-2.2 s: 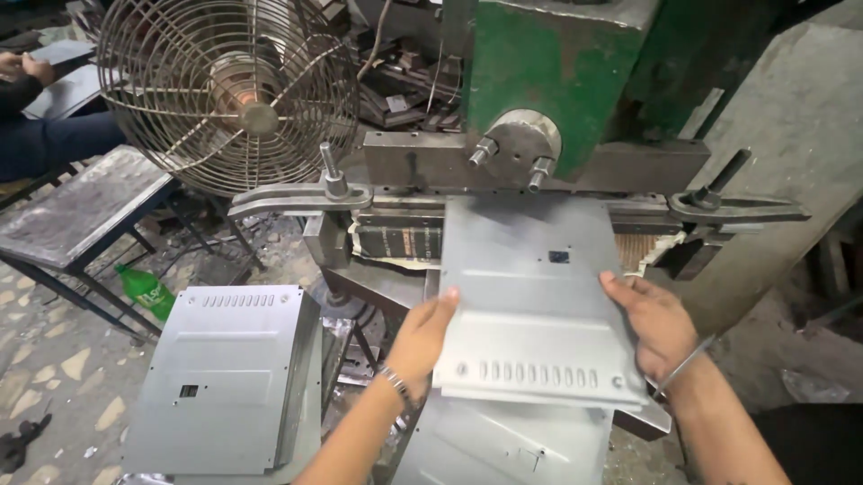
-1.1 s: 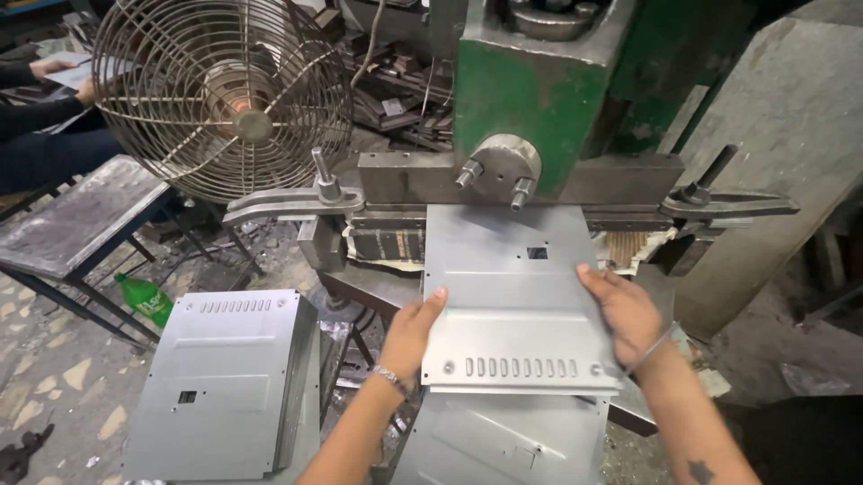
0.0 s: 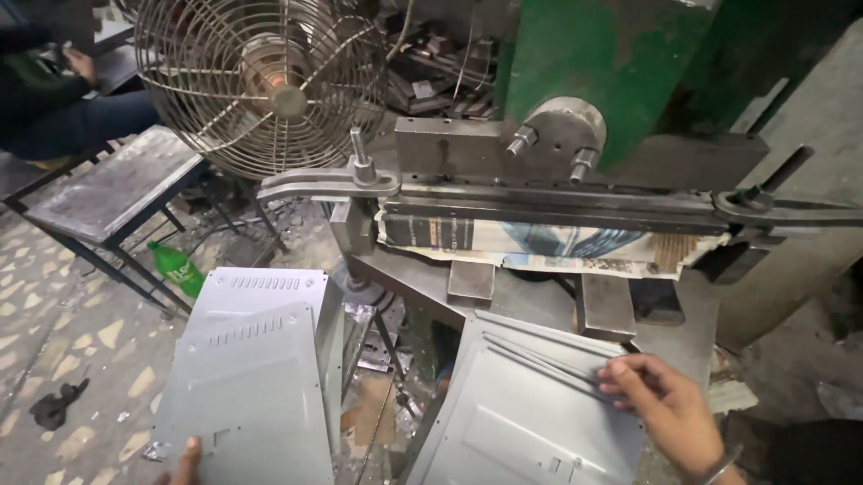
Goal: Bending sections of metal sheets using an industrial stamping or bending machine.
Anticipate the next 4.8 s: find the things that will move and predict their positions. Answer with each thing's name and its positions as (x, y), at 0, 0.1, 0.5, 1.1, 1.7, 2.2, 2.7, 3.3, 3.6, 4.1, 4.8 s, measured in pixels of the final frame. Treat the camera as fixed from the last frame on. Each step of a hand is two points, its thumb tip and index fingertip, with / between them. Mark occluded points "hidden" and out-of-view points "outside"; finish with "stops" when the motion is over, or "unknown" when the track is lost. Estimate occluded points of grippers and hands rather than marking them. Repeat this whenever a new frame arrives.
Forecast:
grey vented metal sheet: (242, 405) (241, 407) (247, 364) (221, 387) (263, 375) (271, 346) (273, 343) (273, 344) (271, 355) (236, 373) (573, 293)
grey vented metal sheet: hidden hidden hidden hidden hidden hidden hidden (347, 381) (326, 321) stops
right hand: (624, 370)/(611, 369) (611, 372)/(600, 372) (571, 382)/(560, 384) (562, 379)/(553, 380) (465, 367)/(457, 369) (376, 362)/(382, 357) (395, 363)/(389, 363) (400, 361)/(395, 360) (407, 360)/(400, 352) (462, 372)/(438, 380) (633, 269)/(627, 275)

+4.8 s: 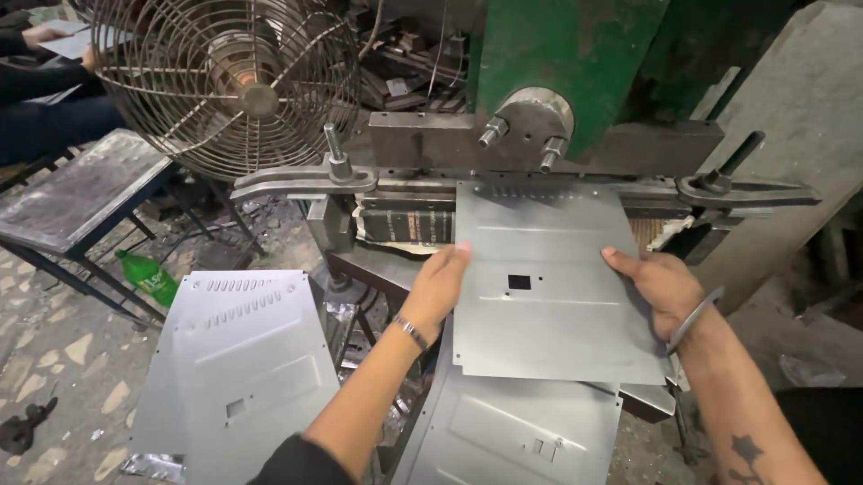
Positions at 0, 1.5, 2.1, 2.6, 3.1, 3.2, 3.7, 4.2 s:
grey vented metal sheet: (550, 276) (541, 279) (548, 279) (553, 280) (553, 280) (550, 278) (505, 374) (547, 277)
grey vented metal sheet: (249, 384) (222, 361) stops
left hand: (460, 250)/(459, 250) (274, 308)/(230, 293) (454, 271)/(480, 285) (462, 264)/(498, 273) (472, 295)/(484, 300) (483, 341)/(488, 337) (427, 285)/(390, 234) (472, 250)/(462, 260)
right hand: (608, 253)/(603, 260) (607, 257)/(596, 264) (607, 253)/(597, 261) (603, 253)/(594, 255) (602, 251)/(626, 246) (581, 242)/(612, 210) (528, 307)/(532, 308) (593, 228)/(606, 245)

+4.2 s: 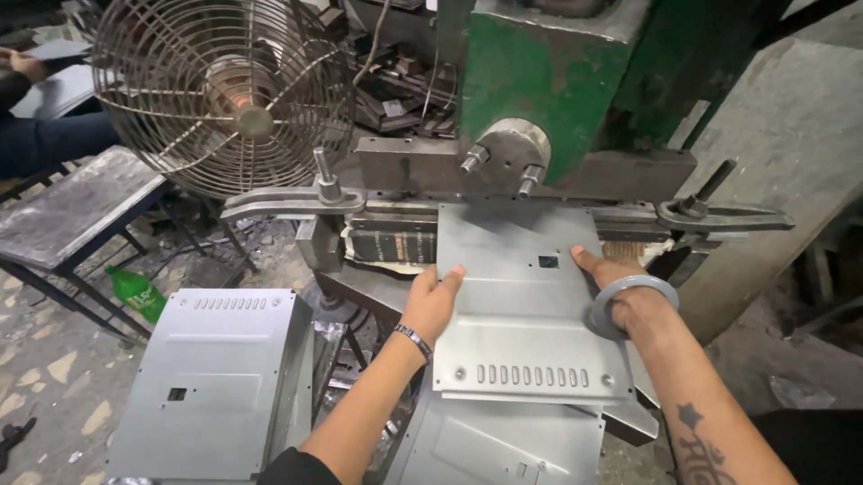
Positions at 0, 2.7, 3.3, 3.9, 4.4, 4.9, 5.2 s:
grey vented metal sheet: (526, 296) (515, 451) stops
grey vented metal sheet: (208, 377) (200, 398) (522, 298) (515, 298) (502, 334) (501, 329) (518, 298)
grey vented metal sheet: hidden (285, 339) (220, 388) stops
left hand: (459, 269)/(450, 279) (154, 465)/(156, 468) (453, 298)/(464, 301) (445, 296)/(459, 297) (458, 405)/(454, 368) (426, 292)/(400, 280) (434, 280)/(436, 278)
right hand: (575, 248)/(589, 265) (513, 371)/(499, 381) (586, 297)/(587, 301) (578, 297)/(568, 301) (502, 327)/(507, 269) (555, 292)/(558, 301) (581, 266)/(576, 272)

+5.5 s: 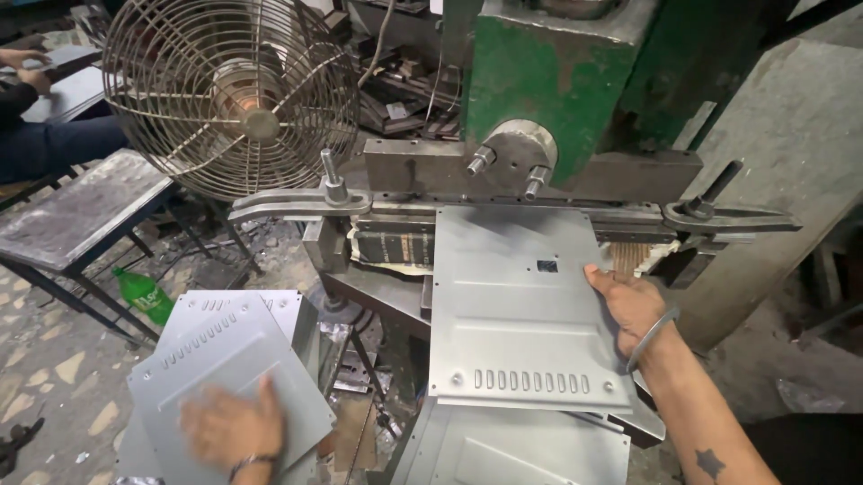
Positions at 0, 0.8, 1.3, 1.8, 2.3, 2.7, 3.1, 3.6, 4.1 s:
grey vented metal sheet: (522, 302) (528, 301) (526, 299) (526, 300) (541, 299) (541, 300) (541, 306) (535, 456) (535, 456)
grey vented metal sheet: (232, 393) (231, 381) (220, 379) (216, 383) (216, 383) (216, 383) (216, 383) (216, 383) hidden
left hand: (276, 376)/(219, 379) (256, 390)/(216, 362) (240, 388)/(205, 354) (310, 350)/(299, 329) (464, 301)/(474, 299) (463, 301)/(470, 299) (466, 309)/(467, 296) (224, 324)/(186, 319) unknown
right hand: (589, 269)/(586, 276) (594, 266)/(591, 273) (597, 265)/(592, 273) (597, 265)/(593, 271) (598, 265)/(595, 272) (597, 267)/(597, 274) (600, 276)/(593, 282) (701, 358)/(683, 365) (607, 366)/(587, 370)

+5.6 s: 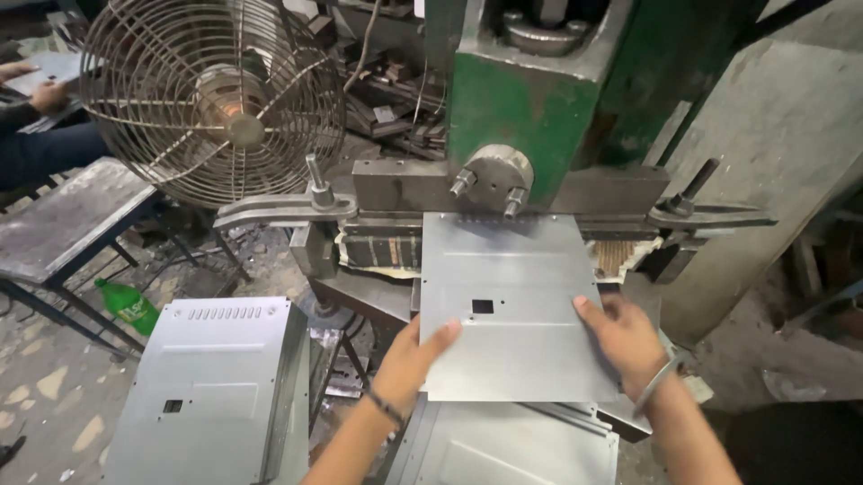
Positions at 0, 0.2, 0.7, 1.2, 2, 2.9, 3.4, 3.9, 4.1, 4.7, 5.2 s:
grey vented metal sheet: (512, 302) (508, 339) (494, 355) (513, 296) (512, 299) (483, 447) stops
grey vented metal sheet: (205, 391) (205, 391) (205, 391) (205, 391) (205, 391) (205, 391) (205, 391) (233, 386) (246, 383) (457, 351) (518, 298)
left hand: (449, 320)/(457, 319) (457, 393)/(456, 353) (416, 302)/(370, 274) (448, 280)/(450, 270) (447, 284)/(448, 278) (151, 381)/(121, 397) (102, 418)/(98, 449) unknown
right hand: (578, 296)/(581, 292) (523, 314)/(542, 255) (551, 308)/(545, 313) (575, 267)/(578, 275) (574, 271)/(578, 280) (655, 361)/(639, 370) (595, 368)/(578, 376) (552, 394)/(540, 401) (531, 382)/(510, 393) (554, 352)/(528, 354) (577, 295)/(568, 299)

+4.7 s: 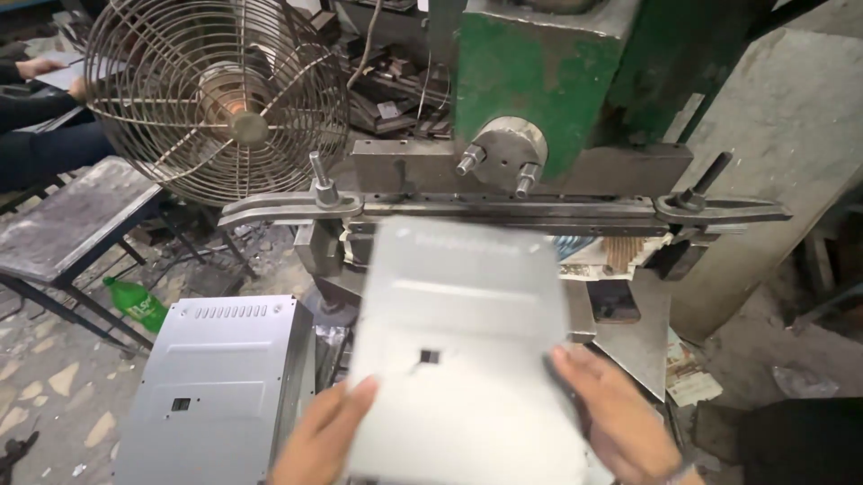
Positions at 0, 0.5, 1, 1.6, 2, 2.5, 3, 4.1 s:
grey vented metal sheet: (465, 353) (526, 299) (525, 305) (569, 397) (537, 372) (517, 298) (518, 301) (501, 444)
left hand: (370, 404)/(374, 387) (453, 323)/(468, 344) (451, 336)/(467, 337) (450, 365)/(432, 316) (434, 338)/(382, 318) (446, 261)/(450, 260) (444, 266)/(454, 265) (436, 426)/(427, 409)
right hand: (562, 352)/(536, 356) (584, 294)/(575, 299) (583, 300)/(574, 302) (531, 357)/(548, 330) (602, 318)/(599, 331) (590, 258)/(590, 262) (586, 261)/(587, 267) (563, 438)/(573, 436)

